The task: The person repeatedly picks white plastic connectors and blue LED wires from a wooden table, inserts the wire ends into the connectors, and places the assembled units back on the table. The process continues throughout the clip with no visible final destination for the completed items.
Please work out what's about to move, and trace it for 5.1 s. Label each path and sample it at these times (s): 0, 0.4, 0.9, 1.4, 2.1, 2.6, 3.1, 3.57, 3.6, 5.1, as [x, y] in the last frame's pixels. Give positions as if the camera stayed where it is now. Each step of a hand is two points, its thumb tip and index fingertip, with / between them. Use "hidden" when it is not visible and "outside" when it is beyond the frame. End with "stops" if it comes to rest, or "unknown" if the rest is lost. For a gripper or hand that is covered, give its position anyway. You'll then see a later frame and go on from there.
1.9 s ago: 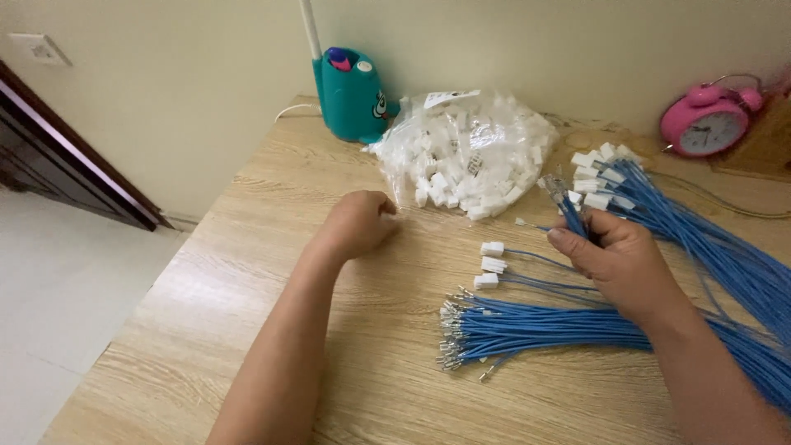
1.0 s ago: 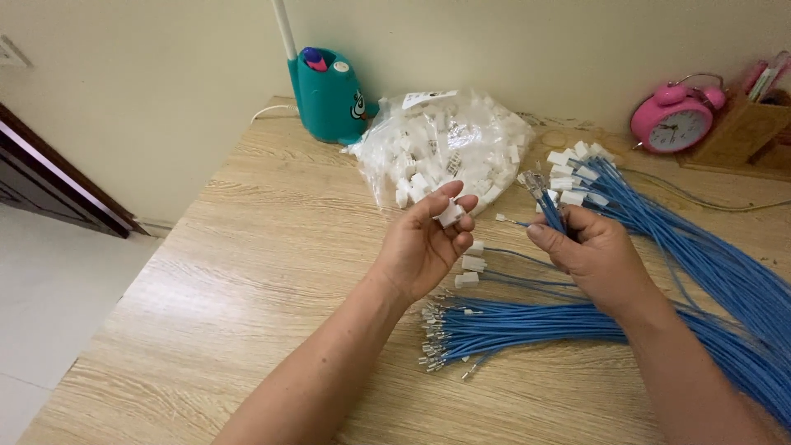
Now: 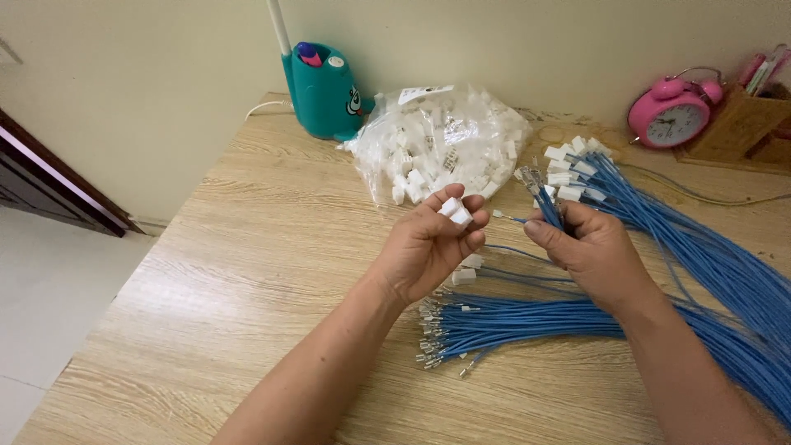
small bunch of blue wires: [549, 210] [552, 207] [560, 209] [559, 209] [562, 211] [561, 218] [562, 219] [556, 222] [556, 222] [556, 207]
white plastic connector: [452, 209] [464, 210] [476, 204] [484, 216] [485, 219] [488, 222] [485, 223] [497, 227] [498, 227] [474, 268]
white plastic connector: [462, 219] [463, 235] [459, 243] [463, 248] [464, 253] [467, 257] [469, 258] hidden hidden hidden
left hand: [463, 230]/[459, 192] [467, 213]/[483, 191] [471, 206]/[476, 193] [470, 206]/[481, 202] [475, 216]/[485, 206] [478, 220]/[489, 210] [486, 224]/[492, 213] [498, 228]/[503, 216] [498, 228]/[502, 216] [505, 214]/[506, 218]
right hand: [530, 227]/[527, 226] [530, 220]/[534, 230] [540, 220]/[541, 230] [539, 224]/[541, 231] [538, 223]/[541, 229] [531, 227]/[539, 242] [535, 232]/[540, 241] [529, 232]/[535, 241] [529, 233]/[534, 242] [538, 226]/[530, 228]

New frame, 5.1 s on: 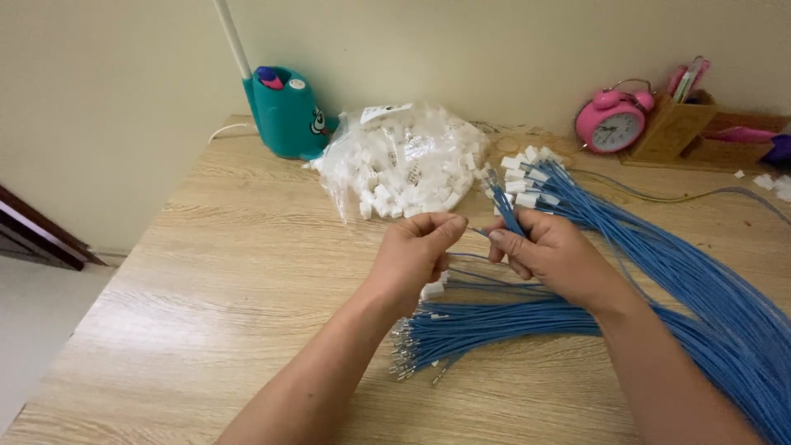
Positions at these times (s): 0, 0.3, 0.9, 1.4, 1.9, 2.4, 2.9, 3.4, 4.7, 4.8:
small bunch of blue wires: [508, 214] [518, 212] [512, 212] [513, 215] [512, 218] [524, 215] [522, 219] stops
white plastic connector: hidden [432, 232] [439, 229] [447, 228] [454, 228] stops
single blue wire: [478, 231] [488, 227] [486, 231] [487, 234] [486, 236] [495, 235] [491, 242] stops
left hand: [461, 223]/[464, 227] [432, 237]/[429, 199] [425, 207]/[435, 206] [442, 220]/[449, 208] [444, 219]/[456, 205] [445, 227]/[453, 206] stops
right hand: [492, 232]/[486, 235] [501, 232]/[503, 234] [497, 227]/[505, 250] [498, 231]/[502, 254] [497, 234]/[501, 252] [507, 235]/[509, 248] [503, 240]/[507, 252] [503, 238]/[502, 237] [498, 242]/[501, 249] [498, 240]/[501, 247]

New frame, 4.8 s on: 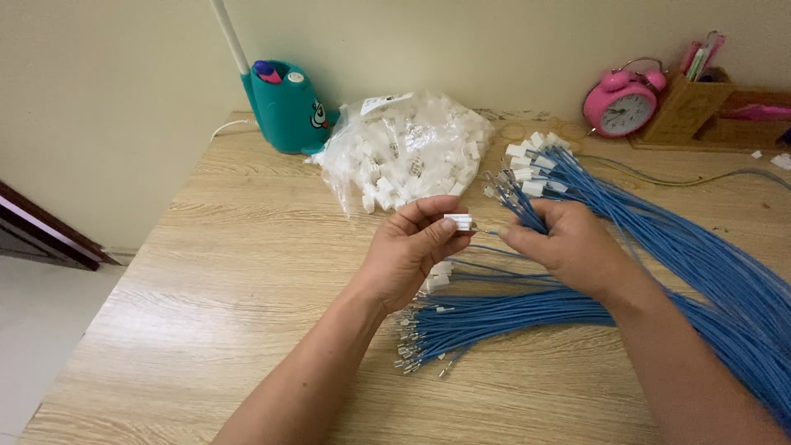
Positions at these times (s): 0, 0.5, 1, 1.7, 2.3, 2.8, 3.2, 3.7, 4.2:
small bunch of blue wires: [528, 214] [524, 216] [525, 216] [511, 216] [503, 214] [533, 191] [479, 248] [517, 207] [501, 231]
white plastic connector: [459, 222] [456, 223] [459, 225] [464, 225] [463, 225] [448, 217] [439, 244] hidden hidden
blue wire with white connector: [481, 247] [481, 247] [481, 247] [481, 247] [481, 247] [481, 247] [457, 262] [479, 211] [451, 220]
blue wire with white connector: [470, 265] [470, 265] [470, 265] [470, 265] [470, 265] [470, 265] [458, 272] [496, 222] [470, 229]
left hand: [453, 221]/[456, 200] [452, 223]/[455, 202] [456, 226]/[460, 208] [458, 225]/[462, 210] [461, 226]/[464, 211] [450, 219]/[450, 206] [442, 260]/[440, 228] [416, 274]/[418, 269] [446, 265]/[437, 259]
right hand: [503, 230]/[506, 237] [494, 229]/[502, 241] [499, 232]/[511, 245] [482, 223]/[490, 237] [482, 220]/[484, 234] [508, 186]/[511, 216] [467, 262]/[471, 277] [505, 216]/[528, 232] [480, 240]/[471, 238]

